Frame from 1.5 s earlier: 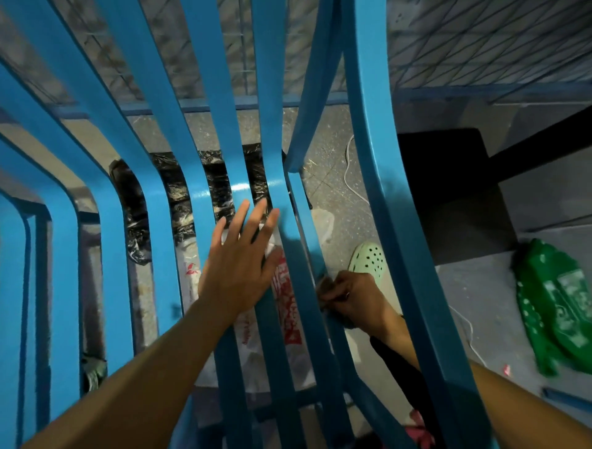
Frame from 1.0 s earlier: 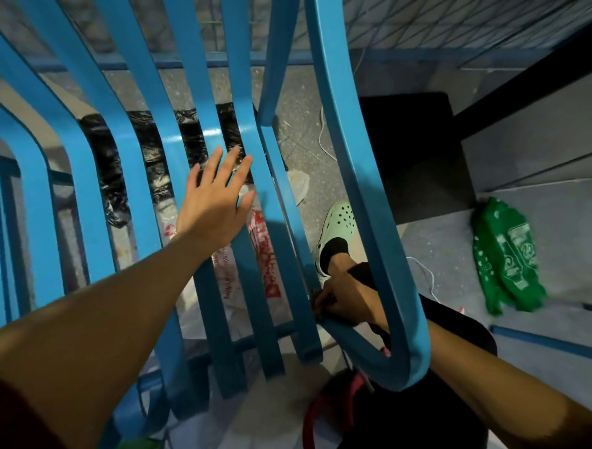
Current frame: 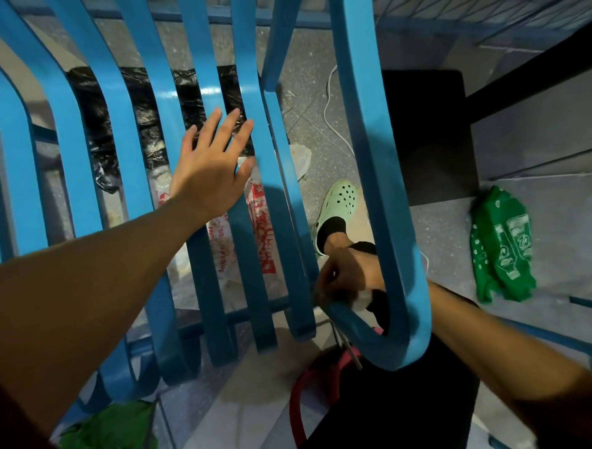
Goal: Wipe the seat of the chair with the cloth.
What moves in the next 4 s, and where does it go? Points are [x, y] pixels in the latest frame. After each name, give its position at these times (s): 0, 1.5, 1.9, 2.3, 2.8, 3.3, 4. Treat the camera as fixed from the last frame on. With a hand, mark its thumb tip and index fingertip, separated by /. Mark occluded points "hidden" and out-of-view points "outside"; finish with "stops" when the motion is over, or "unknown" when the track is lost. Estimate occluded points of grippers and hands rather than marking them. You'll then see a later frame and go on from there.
small grey cloth: [324, 296] hidden hidden hidden [275, 117] [272, 133] [259, 202]
left hand: [248, 156]/[243, 122] [249, 155]/[245, 122] [249, 155]/[245, 120] [249, 156]/[245, 123] [248, 157]/[243, 124] [247, 175]/[243, 137] [50, 322]/[77, 294]

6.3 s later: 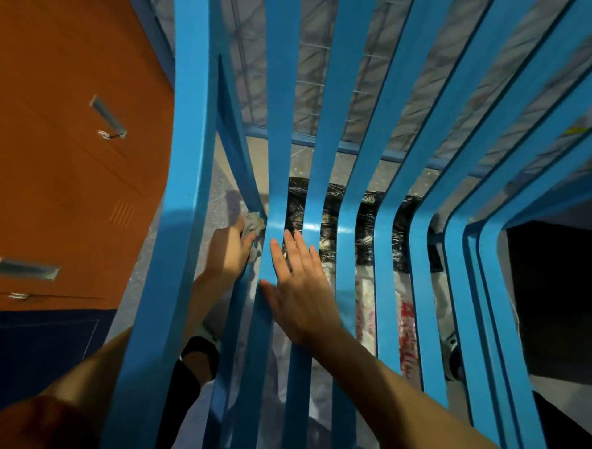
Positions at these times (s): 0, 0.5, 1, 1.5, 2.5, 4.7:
small grey cloth: [253, 231] [251, 227] hidden hidden [237, 304] outside
left hand: [252, 231]/[246, 227] [251, 224]/[246, 232] [227, 345]/[226, 353] [213, 355]/[220, 358] [244, 305]/[231, 320] outside
right hand: [261, 280]/[275, 239] [261, 277]/[275, 239] [263, 276]/[277, 238] [262, 275]/[277, 237] [263, 278]/[279, 242] outside

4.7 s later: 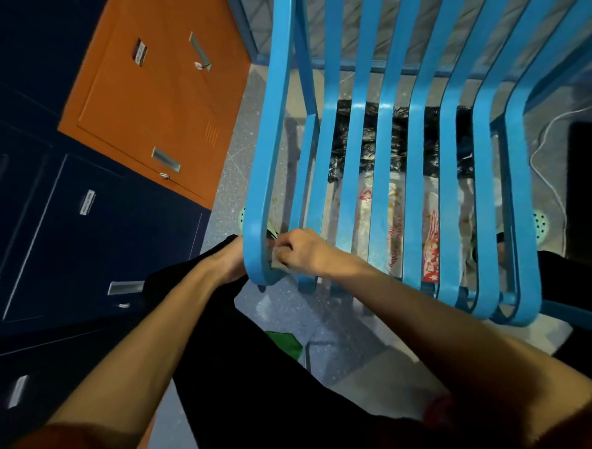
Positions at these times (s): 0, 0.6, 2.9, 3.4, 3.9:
small grey cloth: [277, 258] [245, 285] hidden hidden [246, 56]
left hand: [279, 249]/[285, 256] [265, 267]/[277, 258] unknown
right hand: [275, 249]/[276, 256] [274, 263]/[266, 268] [327, 108]/[334, 73] [328, 121]/[335, 87] [342, 103]/[346, 74]

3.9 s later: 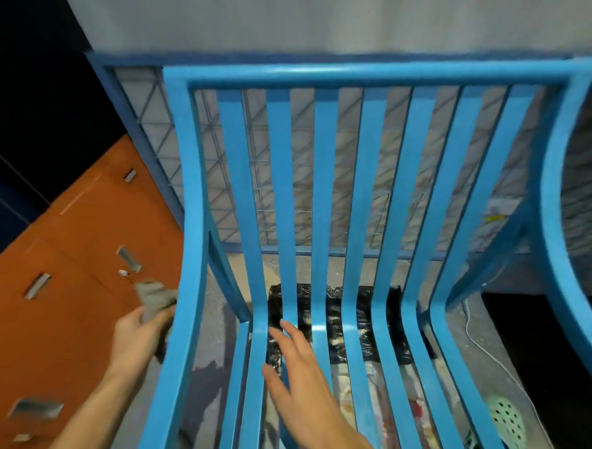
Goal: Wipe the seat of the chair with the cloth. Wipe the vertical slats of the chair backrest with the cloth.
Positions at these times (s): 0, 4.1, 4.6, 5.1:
small grey cloth: [156, 301] [456, 297] [443, 326] [577, 310]
left hand: [177, 307]/[174, 314] [450, 385]/[427, 347] [444, 383]/[422, 347] [434, 380]/[426, 347]
right hand: [263, 361]/[266, 322] [470, 299]/[465, 295] [446, 324]/[448, 325] [564, 330]/[571, 332]

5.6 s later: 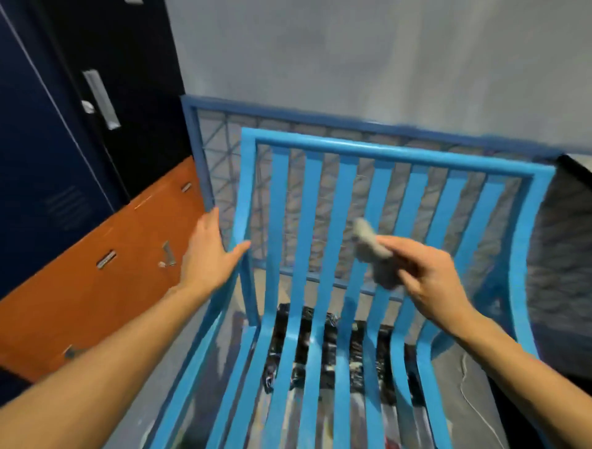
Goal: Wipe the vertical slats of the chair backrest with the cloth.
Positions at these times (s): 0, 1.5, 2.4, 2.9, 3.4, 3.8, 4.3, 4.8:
small grey cloth: [375, 252] [264, 304] [277, 272] [298, 212] [294, 246] [280, 334] [304, 276] [330, 221]
left hand: [243, 243]/[219, 213] [244, 252]/[230, 246] stops
right hand: [397, 267]/[371, 243] [278, 325]/[265, 312] [297, 272]/[278, 261] [320, 227]/[295, 216] [317, 272]/[292, 245] [296, 351]/[278, 325] [317, 276]/[305, 272] [348, 233]/[330, 222]

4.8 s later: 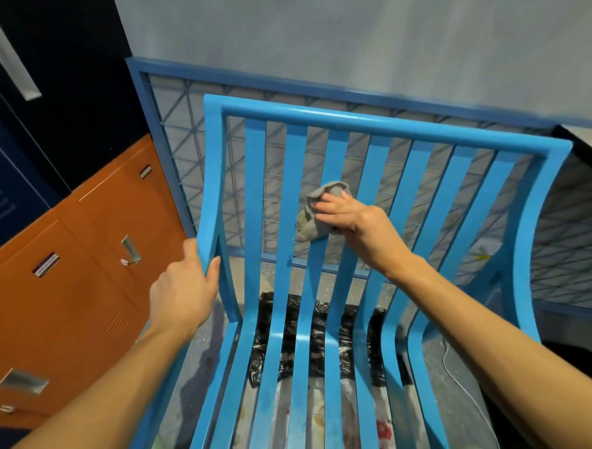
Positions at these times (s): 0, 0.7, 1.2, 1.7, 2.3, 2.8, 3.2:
small grey cloth: [318, 212] [304, 302] [295, 385] [296, 366] [366, 155] [363, 191] [350, 231]
left hand: [216, 255]/[196, 249] [216, 256]/[197, 251] [216, 255]/[195, 248] [214, 257]/[195, 250] [214, 258]/[193, 257] [219, 257]/[196, 219] [217, 254]/[194, 215]
right hand: [339, 226]/[319, 214] [319, 317]/[301, 305] [304, 403]/[286, 385] [302, 381]/[289, 365] [388, 168]/[375, 149] [373, 202]/[365, 195] [361, 257]/[348, 238]

